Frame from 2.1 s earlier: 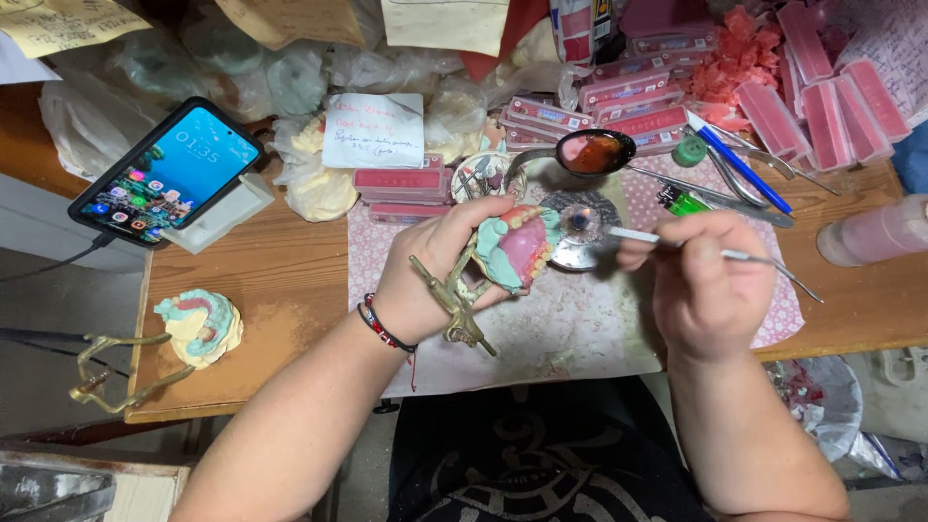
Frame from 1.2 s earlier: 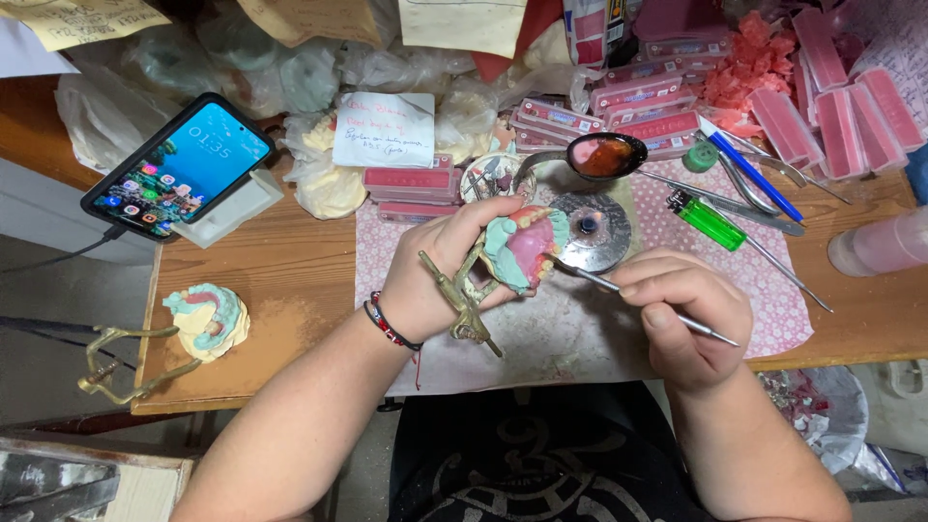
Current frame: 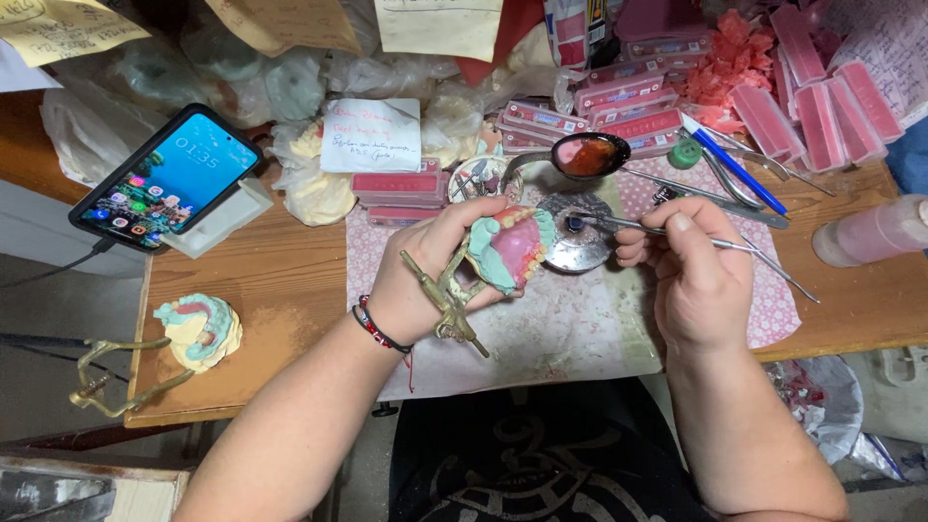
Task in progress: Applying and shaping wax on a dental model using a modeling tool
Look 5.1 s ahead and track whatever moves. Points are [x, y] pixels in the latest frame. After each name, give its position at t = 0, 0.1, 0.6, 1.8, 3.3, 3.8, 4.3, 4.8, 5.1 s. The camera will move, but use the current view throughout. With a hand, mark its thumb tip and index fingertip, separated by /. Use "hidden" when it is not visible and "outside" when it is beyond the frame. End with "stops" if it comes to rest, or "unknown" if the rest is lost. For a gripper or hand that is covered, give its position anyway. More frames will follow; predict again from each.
metal wax modeling tool: [663, 232] [662, 232] [665, 234] [664, 233] [665, 269] [634, 283] [632, 284] [647, 276] [675, 192]
right hand: [672, 217]/[653, 221] [673, 219]/[654, 222] [675, 220]/[656, 223] [675, 220]/[658, 224] [671, 267]/[646, 255] [634, 280]/[608, 274] [633, 287]/[609, 278] [644, 287]/[619, 268] [685, 180]/[664, 175]

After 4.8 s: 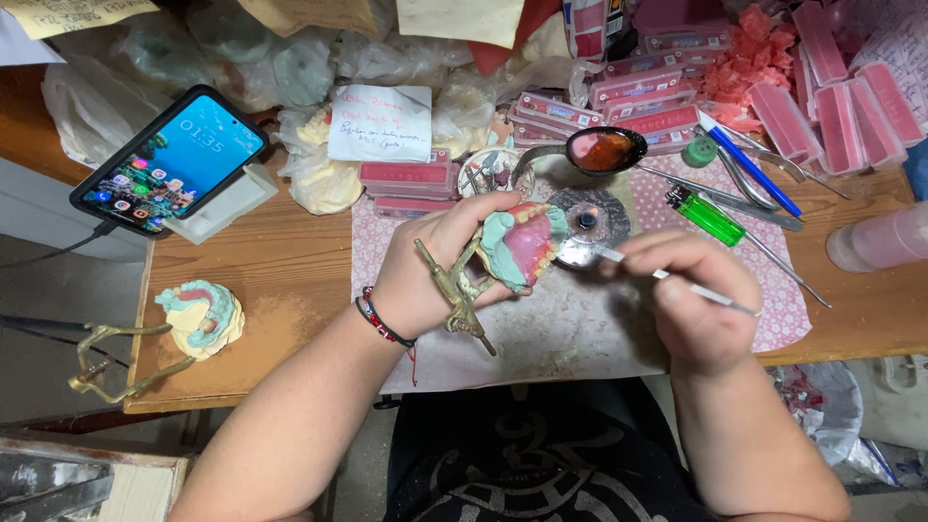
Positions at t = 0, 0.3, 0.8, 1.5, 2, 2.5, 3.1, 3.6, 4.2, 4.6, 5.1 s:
metal wax modeling tool: [664, 276] [695, 190] [706, 220] [655, 268] [659, 253] [652, 251] [661, 245] [661, 246] [641, 266] [700, 195] [701, 200]
right hand: [660, 287]/[635, 267] [707, 177]/[684, 172] [718, 215]/[694, 206] [656, 274]/[640, 262] [668, 261]/[656, 246] [664, 249]/[649, 244] [682, 245]/[666, 237] [676, 245]/[658, 237] [650, 268]/[626, 256] [710, 184]/[686, 178] [722, 194]/[692, 188]

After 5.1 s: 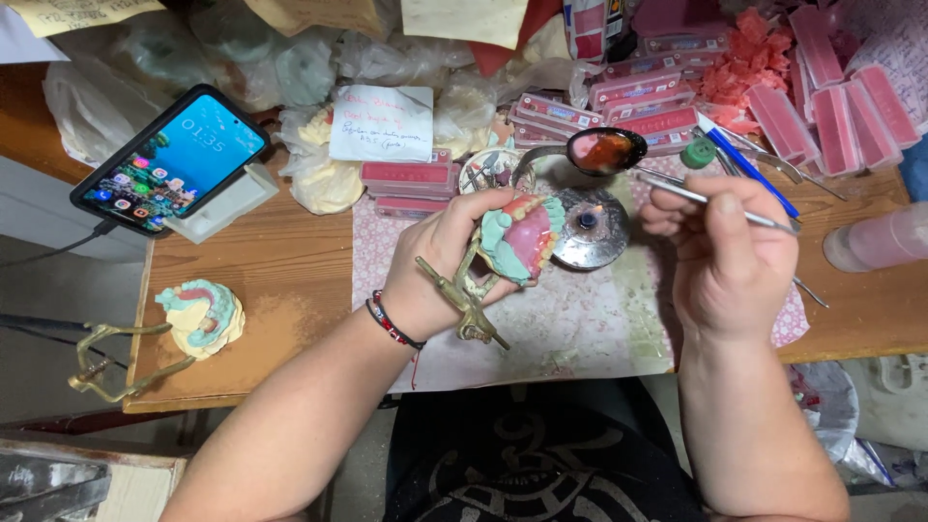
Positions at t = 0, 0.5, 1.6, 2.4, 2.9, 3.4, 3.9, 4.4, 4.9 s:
metal wax modeling tool: [702, 199] [644, 261] [697, 192] [642, 270] [642, 286] [681, 238] [700, 190] [646, 268] [642, 283]
right hand: [722, 192]/[693, 187] [644, 269]/[625, 253] [710, 182]/[689, 178] [647, 281]/[627, 264] [648, 296]/[627, 282] [697, 247]/[682, 232] [708, 178]/[686, 176] [657, 276]/[633, 260] [648, 294]/[624, 277]

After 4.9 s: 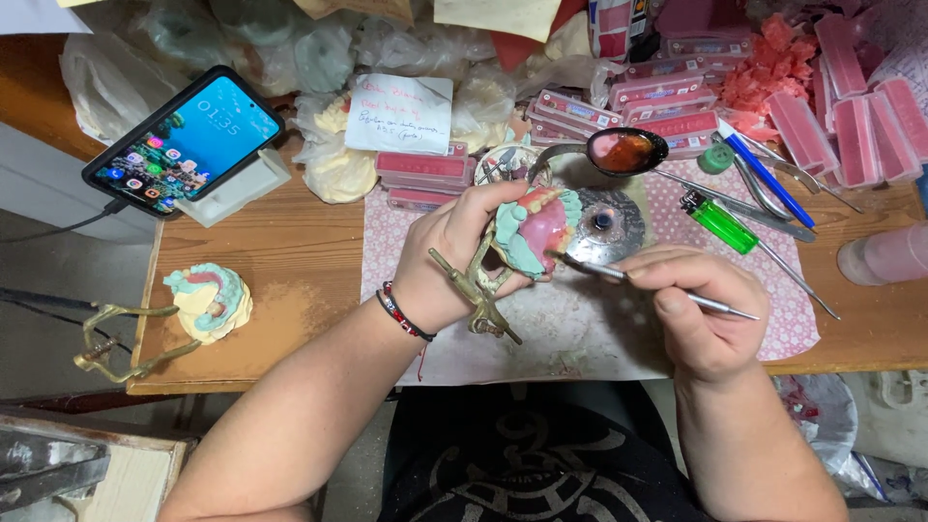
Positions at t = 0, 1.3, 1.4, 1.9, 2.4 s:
metal wax modeling tool: [657, 287] [663, 284] [658, 284] [726, 217] [723, 205]
right hand: [664, 298]/[639, 280] [675, 298]/[649, 280] [667, 300]/[645, 281] [746, 218]/[719, 203] [744, 199]/[710, 188]

